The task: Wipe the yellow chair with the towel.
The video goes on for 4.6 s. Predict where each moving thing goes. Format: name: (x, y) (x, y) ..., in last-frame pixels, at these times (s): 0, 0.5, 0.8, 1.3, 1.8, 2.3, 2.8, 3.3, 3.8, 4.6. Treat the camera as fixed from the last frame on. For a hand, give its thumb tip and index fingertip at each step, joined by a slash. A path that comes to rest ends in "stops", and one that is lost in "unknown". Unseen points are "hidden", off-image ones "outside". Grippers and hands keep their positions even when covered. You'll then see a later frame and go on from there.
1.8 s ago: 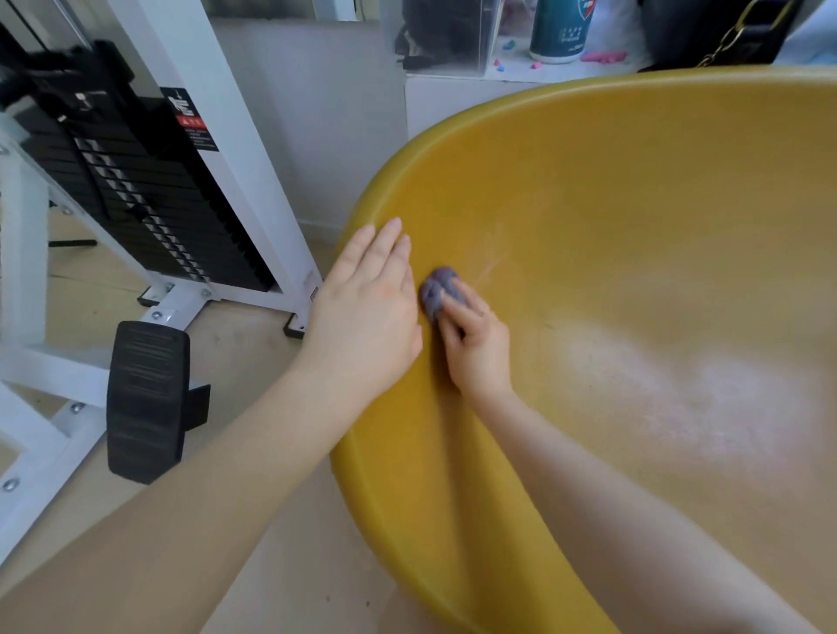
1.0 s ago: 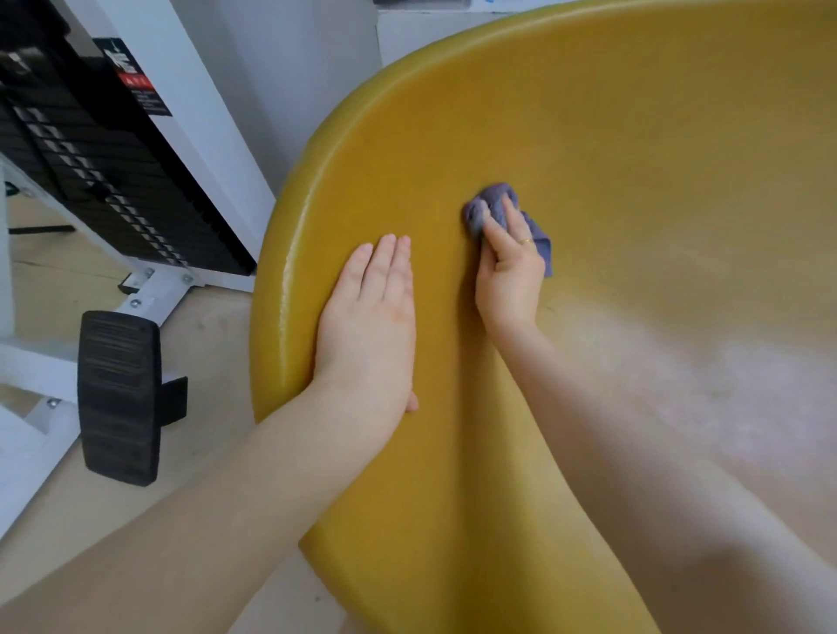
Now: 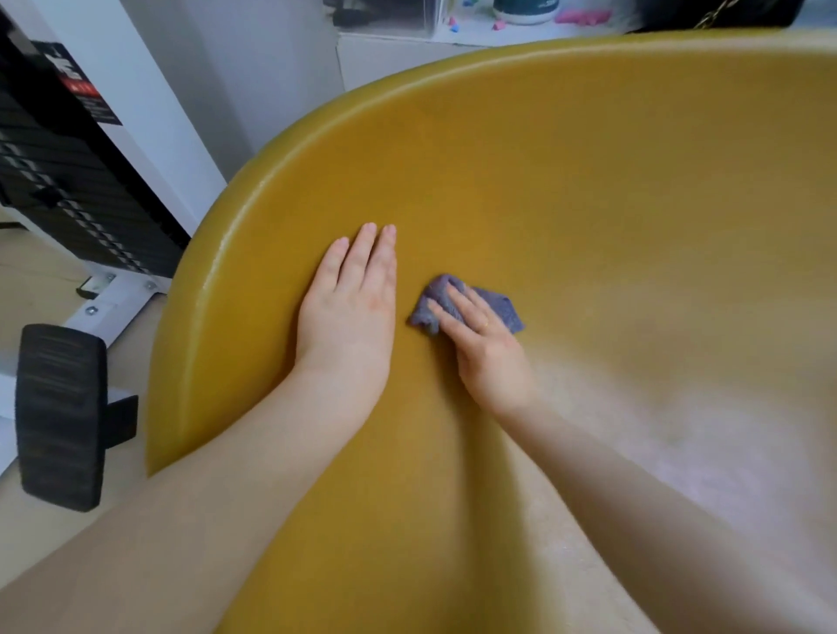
gray-purple towel: (460, 309) (458, 342) (448, 401) (490, 432) (519, 371) (543, 323) (503, 434) (528, 531) (576, 557) outside
left hand: (389, 320)/(394, 222) (396, 333)/(405, 256) (383, 431)/(419, 323) (391, 441)/(424, 326) (410, 460)/(429, 337) (418, 467)/(438, 344) (440, 497)/(456, 372) (476, 518)/(491, 405) (495, 539)/(514, 434) outside/(581, 521)
right hand: (471, 333)/(435, 301) (438, 365)/(422, 331) (422, 420)/(415, 393) (462, 455)/(442, 427) (493, 388)/(488, 363) (536, 335)/(525, 312) (507, 441)/(502, 422) (523, 537)/(511, 518) (582, 563)/(568, 536) outside/(614, 628)

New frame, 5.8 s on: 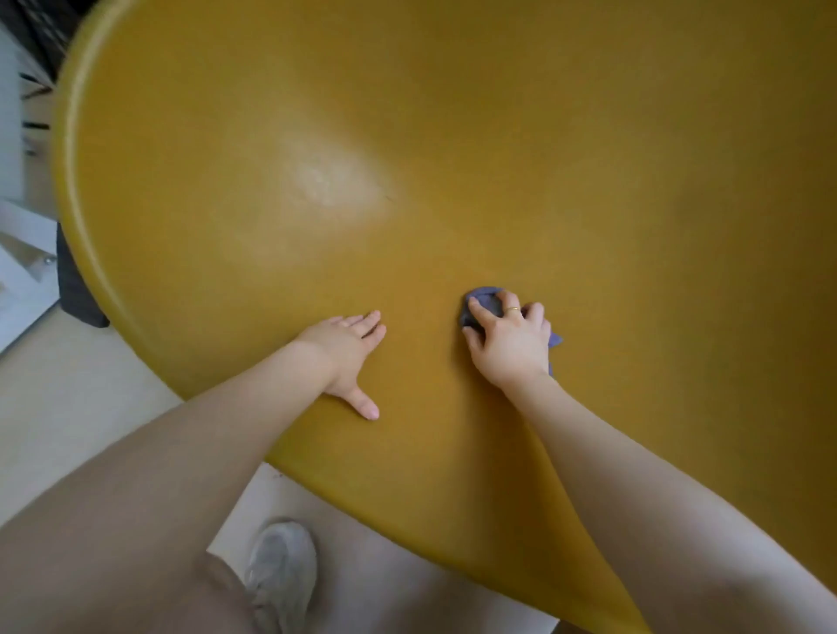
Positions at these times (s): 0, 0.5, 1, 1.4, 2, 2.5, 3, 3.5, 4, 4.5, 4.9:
gray-purple towel: (490, 311) (455, 179) (365, 137) (259, 125) (354, 160) outside (436, 297) (687, 477) outside outside (696, 454)
left hand: (381, 413)/(386, 319) (333, 262)/(303, 155) (311, 246)/(298, 144) (270, 209)/(226, 80) (319, 208)/(293, 94) (379, 235)/(372, 136) (396, 253)/(401, 175) (577, 433)/(617, 333) (611, 501)/(660, 391) (630, 510)/(655, 387) (638, 415)/(643, 376)
right hand: (469, 318)/(471, 290) (466, 198)/(458, 169) (382, 158)/(368, 144) (279, 157)/(269, 137) (375, 186)/(356, 171) outside (450, 308)/(424, 304) (662, 455)/(637, 429) outside outside (694, 444)/(693, 389)

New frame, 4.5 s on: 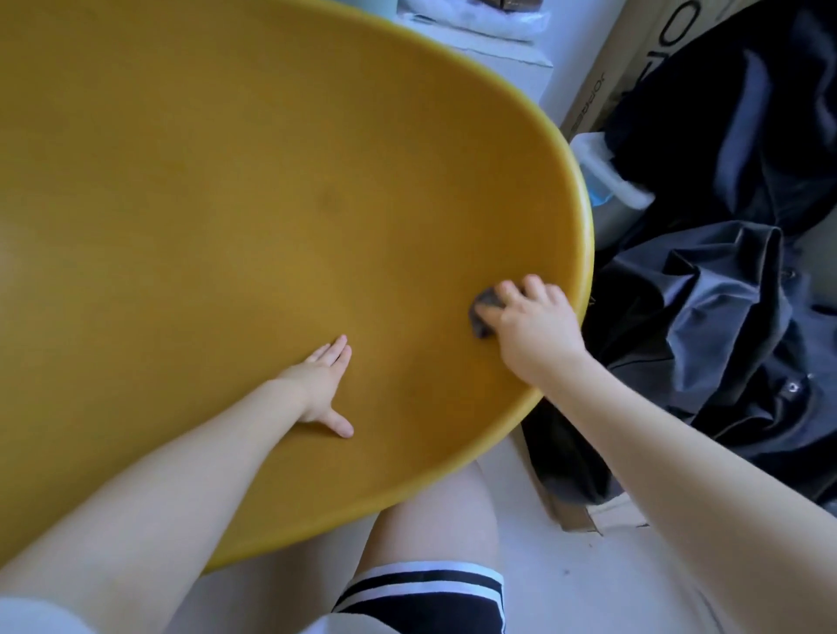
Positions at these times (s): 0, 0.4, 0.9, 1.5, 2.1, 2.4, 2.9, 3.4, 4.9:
gray-purple towel: (494, 312) (363, 373) (171, 232) outside outside outside outside outside outside
left hand: (355, 432)/(349, 340) (336, 365)/(337, 336) (185, 231)/(175, 222) outside outside outside outside outside outside
right hand: (503, 314)/(490, 316) (370, 367)/(359, 332) (214, 272)/(227, 226) outside outside outside outside outside outside

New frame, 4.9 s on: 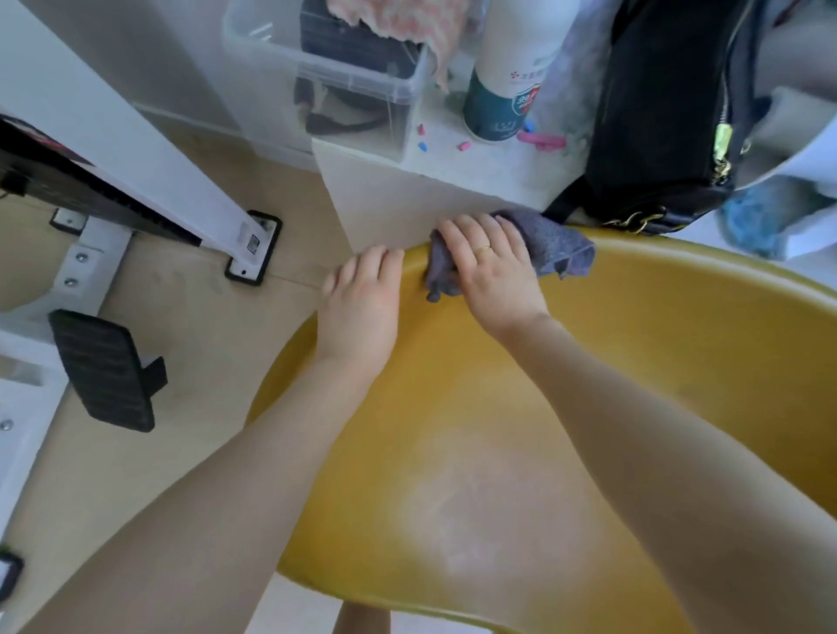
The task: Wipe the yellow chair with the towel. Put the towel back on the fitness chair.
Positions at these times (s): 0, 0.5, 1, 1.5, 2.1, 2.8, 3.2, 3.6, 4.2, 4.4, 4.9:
gray-purple towel: (521, 250) (639, 259) (794, 282) outside outside outside (716, 493) outside hidden hidden hidden
left hand: (389, 297)/(393, 274) (497, 342)/(530, 278) (626, 307)/(678, 246) (664, 315)/(713, 244) (746, 358)/(807, 297) (643, 425)/(649, 379) (648, 452)/(660, 390) outside outside unknown
right hand: (462, 267)/(451, 225) (634, 288)/(591, 250) (682, 275)/(701, 232) outside outside (819, 408)/(820, 363) (696, 464)/(700, 446) (786, 610)/outside outside outside unknown

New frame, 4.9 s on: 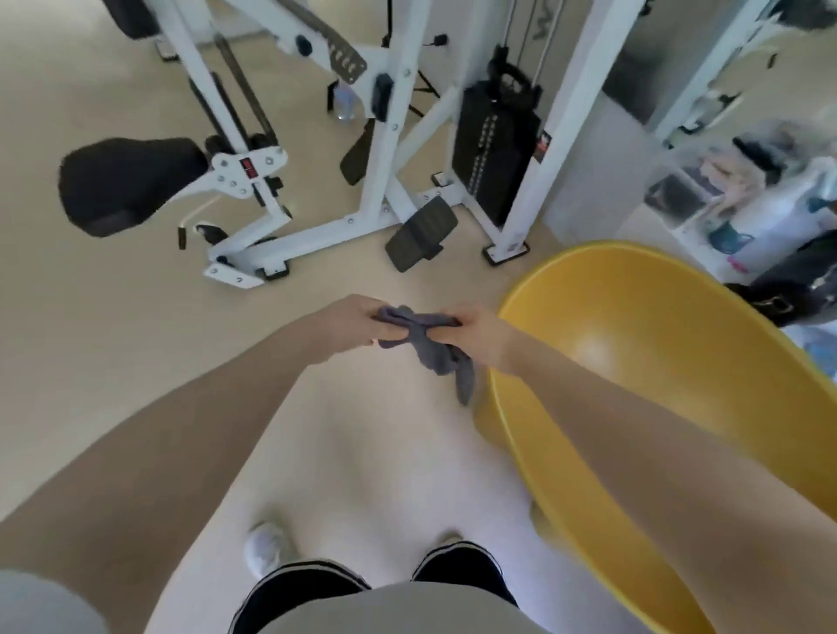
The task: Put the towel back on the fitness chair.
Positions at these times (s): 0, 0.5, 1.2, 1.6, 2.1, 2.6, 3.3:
gray-purple towel: (432, 342) outside outside outside (68, 64) (34, 101) (83, 154)
left hand: (402, 335)/(404, 337) outside outside outside (72, 42)/(88, 60) (55, 94)/(55, 101) (77, 140)/(98, 152)
right hand: (433, 334)/(424, 342) (3, 272)/outside outside outside (81, 60)/(83, 65) (40, 110)/(76, 110) (65, 155)/(93, 161)

